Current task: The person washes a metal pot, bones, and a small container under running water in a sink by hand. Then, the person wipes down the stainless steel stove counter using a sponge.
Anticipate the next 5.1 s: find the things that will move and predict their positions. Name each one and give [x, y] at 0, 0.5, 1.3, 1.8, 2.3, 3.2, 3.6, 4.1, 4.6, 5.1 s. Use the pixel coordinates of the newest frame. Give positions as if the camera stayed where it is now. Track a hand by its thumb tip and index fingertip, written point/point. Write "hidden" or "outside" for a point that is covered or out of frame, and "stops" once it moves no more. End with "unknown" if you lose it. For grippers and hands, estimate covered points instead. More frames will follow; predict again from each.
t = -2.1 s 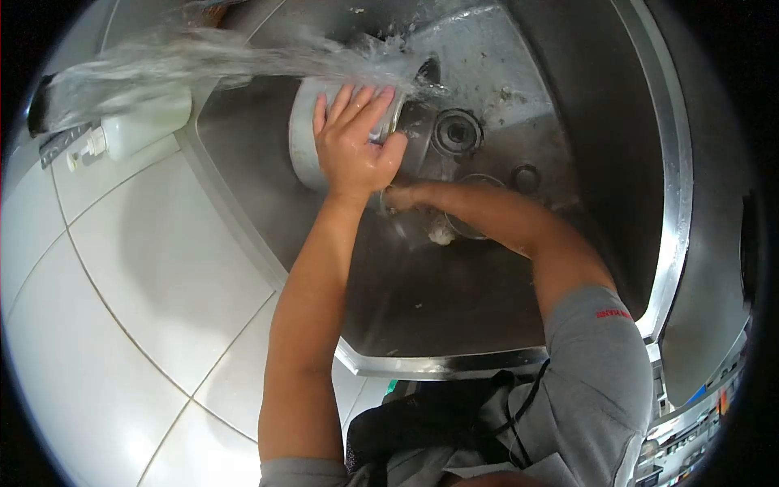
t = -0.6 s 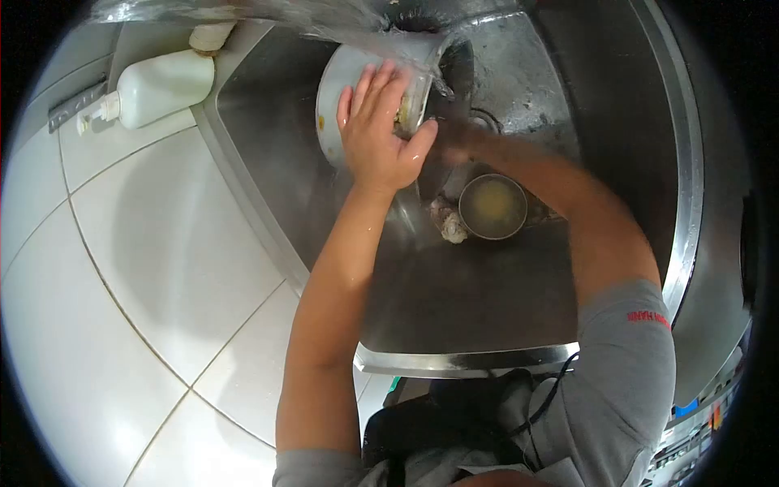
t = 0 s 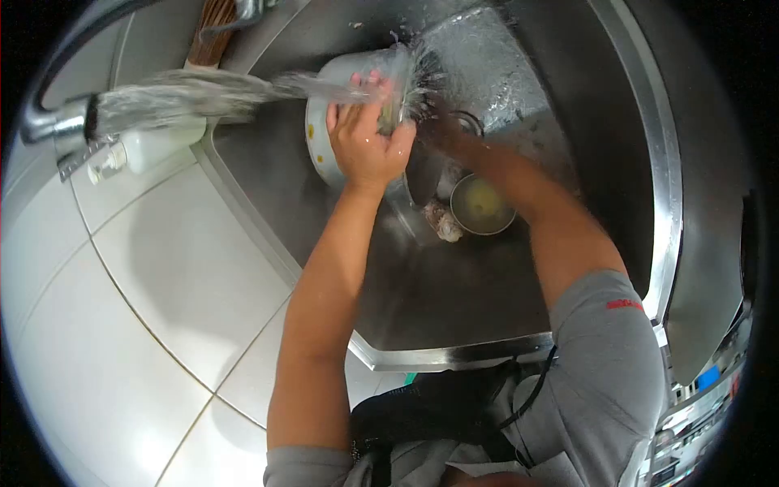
large metal pot: [371, 119] [382, 117] [379, 121] [377, 129] [372, 142] [333, 165] [334, 162] [348, 153] [363, 148] [374, 149]
green scouring pad: hidden hidden hidden hidden [443, 132] [391, 117] [364, 116] [286, 81] [432, 70] [456, 129]
left hand: [406, 118]/[393, 81] [406, 118]/[396, 83] [408, 119]/[395, 84] [409, 118]/[393, 85] [398, 120]/[379, 92] [335, 118]/[326, 102] [347, 109]/[335, 97] [365, 102]/[339, 84] [379, 92]/[355, 69] [400, 126]/[373, 84]
right hand: [407, 151]/[399, 131] [397, 188]/[398, 182] [406, 153]/[398, 136] [425, 141]/[408, 116] [446, 131]/[447, 120] [350, 81]/[356, 66] [336, 92]/[340, 77] [276, 88]/[275, 69] [434, 51]/[418, 41] [444, 103]/[435, 92]

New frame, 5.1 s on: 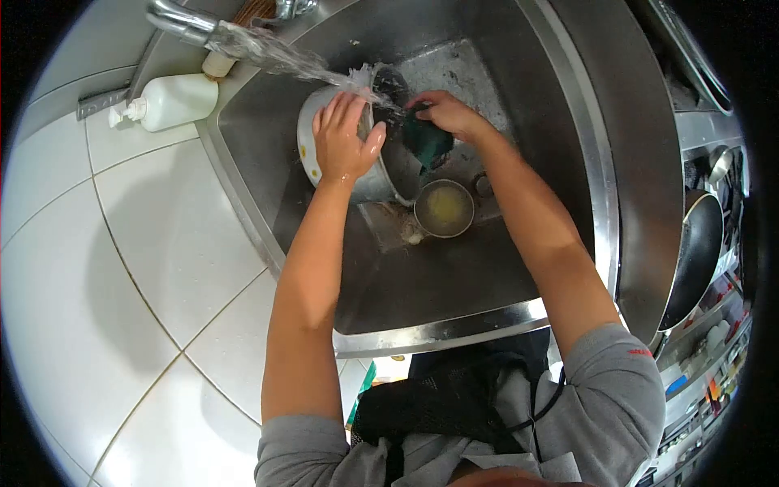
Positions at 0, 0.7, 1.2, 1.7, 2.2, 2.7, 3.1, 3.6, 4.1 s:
large metal pot: [359, 139] [349, 129] [352, 129] [352, 129] [357, 130] [354, 146] [356, 152] stops
green scouring pad: [426, 136] hidden hidden hidden hidden hidden [394, 199] [401, 191] [407, 165]
left hand: [382, 123]/[366, 88] [373, 123]/[363, 91] [377, 120]/[373, 91] [377, 118]/[371, 93] [383, 122]/[375, 100] [372, 133]/[363, 111] [370, 138]/[360, 115] stops
right hand: [418, 114]/[412, 105] [372, 147]/[359, 130] [389, 156]/[382, 144] [373, 149]/[366, 132] [365, 163]/[360, 137] [377, 196]/[371, 190] [390, 198]/[385, 187] [392, 196]/[393, 183] [383, 193]/[383, 175]

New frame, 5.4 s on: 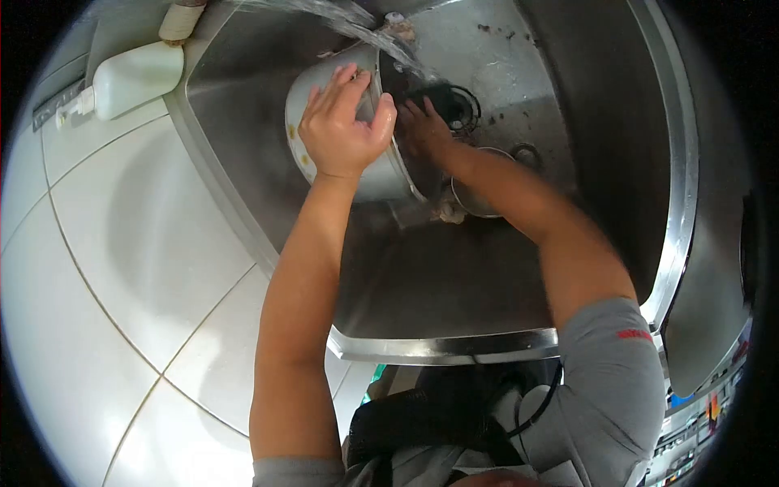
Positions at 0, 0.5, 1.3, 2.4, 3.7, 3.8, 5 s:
large metal pot: [355, 127] [355, 124] [357, 122] [360, 93] [362, 82] [358, 84] [368, 71]
green scouring pad: [432, 106] [431, 128] [423, 131] hidden hidden hidden hidden
left hand: [384, 94]/[367, 73] [383, 95]/[367, 72] [382, 90]/[369, 68] [396, 143]/[379, 85] [394, 132]/[372, 71] [393, 132]/[372, 72] [396, 121]/[374, 62]
right hand: [407, 139]/[402, 118] [419, 156]/[416, 130] [394, 158]/[393, 131] [390, 144]/[382, 119] [371, 130]/[371, 103] [363, 147]/[360, 125] [357, 136]/[353, 119]

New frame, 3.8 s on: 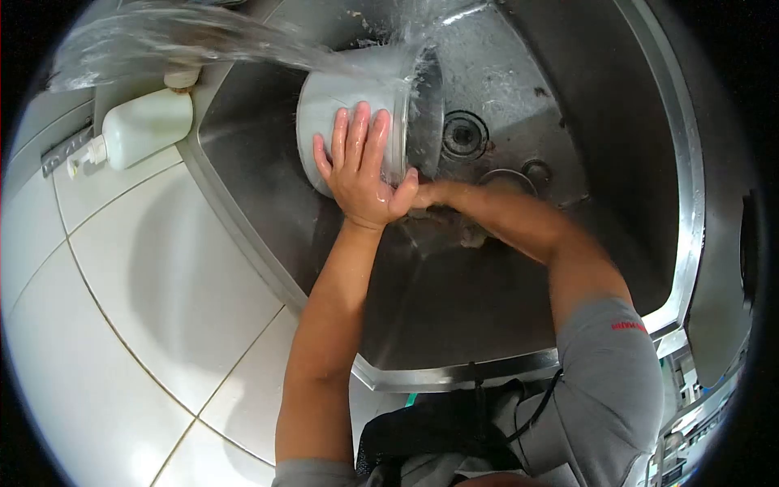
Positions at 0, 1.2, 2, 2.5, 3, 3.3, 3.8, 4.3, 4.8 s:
large metal pot: [370, 124] [378, 110] [383, 117] [378, 122] [376, 121] [379, 116] [375, 121] [379, 126] [376, 132]
green scouring pad: hidden hidden hidden hidden hidden hidden [406, 118] [397, 126] [381, 142]
left hand: [409, 169]/[382, 111] [411, 158]/[383, 100] [415, 156]/[385, 100] [416, 156]/[385, 102] [413, 150]/[390, 95] [412, 147]/[383, 92] [410, 146]/[385, 94] [411, 143]/[384, 94] [387, 172]/[330, 145]
right hand: [380, 183]/[373, 161] [372, 172]/[365, 155] [396, 173]/[389, 148] [385, 191]/[381, 174] [411, 168]/[399, 151] [406, 158]/[402, 152] [407, 143]/[405, 139] [384, 165]/[374, 152] [353, 109]/[323, 130]

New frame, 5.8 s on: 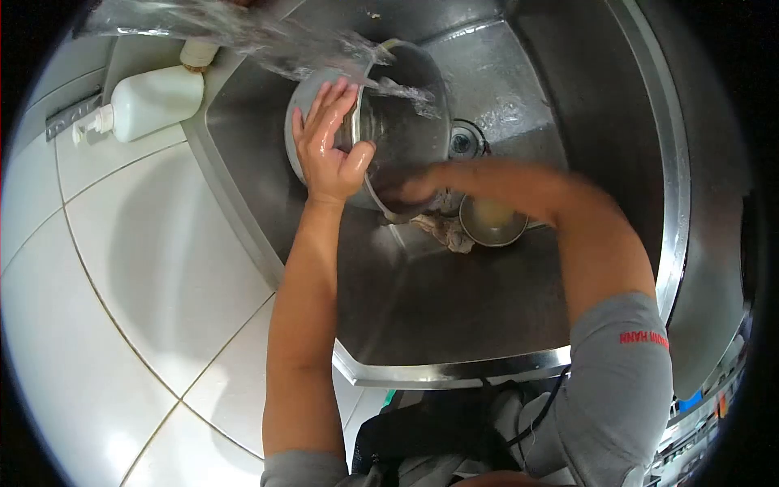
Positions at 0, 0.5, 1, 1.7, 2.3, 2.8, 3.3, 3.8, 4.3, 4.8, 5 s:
large metal pot: [370, 130] [366, 138] [357, 142] [355, 135] [375, 149] [373, 130] [382, 127] [374, 136] [377, 131] [380, 131] [386, 129]
green scouring pad: [389, 186] [397, 185] hidden hidden [403, 167] [407, 119] [408, 157] [408, 186] [405, 155] [406, 138] [406, 131]
left hand: [366, 139]/[359, 89] [367, 138]/[359, 89] [358, 143]/[344, 95] [362, 138]/[354, 89] [382, 49]/[370, 40] [401, 138]/[387, 93] [400, 118]/[395, 91] [391, 136]/[388, 104] [395, 127]/[387, 98] [389, 126]/[379, 98] [387, 122]/[379, 93]
right hand: [394, 181]/[386, 169] [402, 182]/[391, 174] [407, 140]/[400, 128] [375, 196]/[368, 187] [405, 167]/[391, 154] [379, 192]/[384, 202] [382, 202]/[377, 194] [399, 186]/[387, 167] [414, 160]/[405, 143] [400, 173]/[394, 155] [377, 158]/[381, 132]

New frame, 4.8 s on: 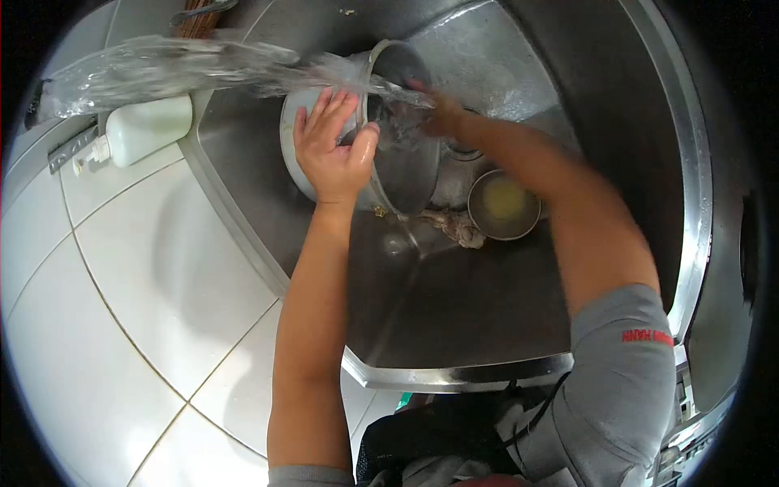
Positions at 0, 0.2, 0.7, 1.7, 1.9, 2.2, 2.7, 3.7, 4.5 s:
large metal pot: [362, 130] [367, 127] [373, 121] [352, 123] [360, 125] [360, 120] [366, 118] [433, 188] [354, 147]
green scouring pad: [400, 133] [399, 126] [396, 108] hidden hidden hidden hidden [498, 69] hidden
left hand: [370, 123]/[356, 96] [367, 119]/[355, 91] [376, 113]/[338, 91] [385, 109]/[346, 76] [383, 105]/[345, 64] [386, 111]/[349, 68] [386, 110]/[350, 68] [384, 101]/[342, 88] [275, 95]/[310, 118]
right hand: [401, 170]/[394, 152] [375, 157]/[379, 130] [407, 134]/[389, 108] [390, 197]/[383, 196] [385, 73]/[365, 67] [351, 166]/[343, 181] [397, 159]/[386, 146] [508, 55]/[504, 27] [173, 96]/[200, 98]

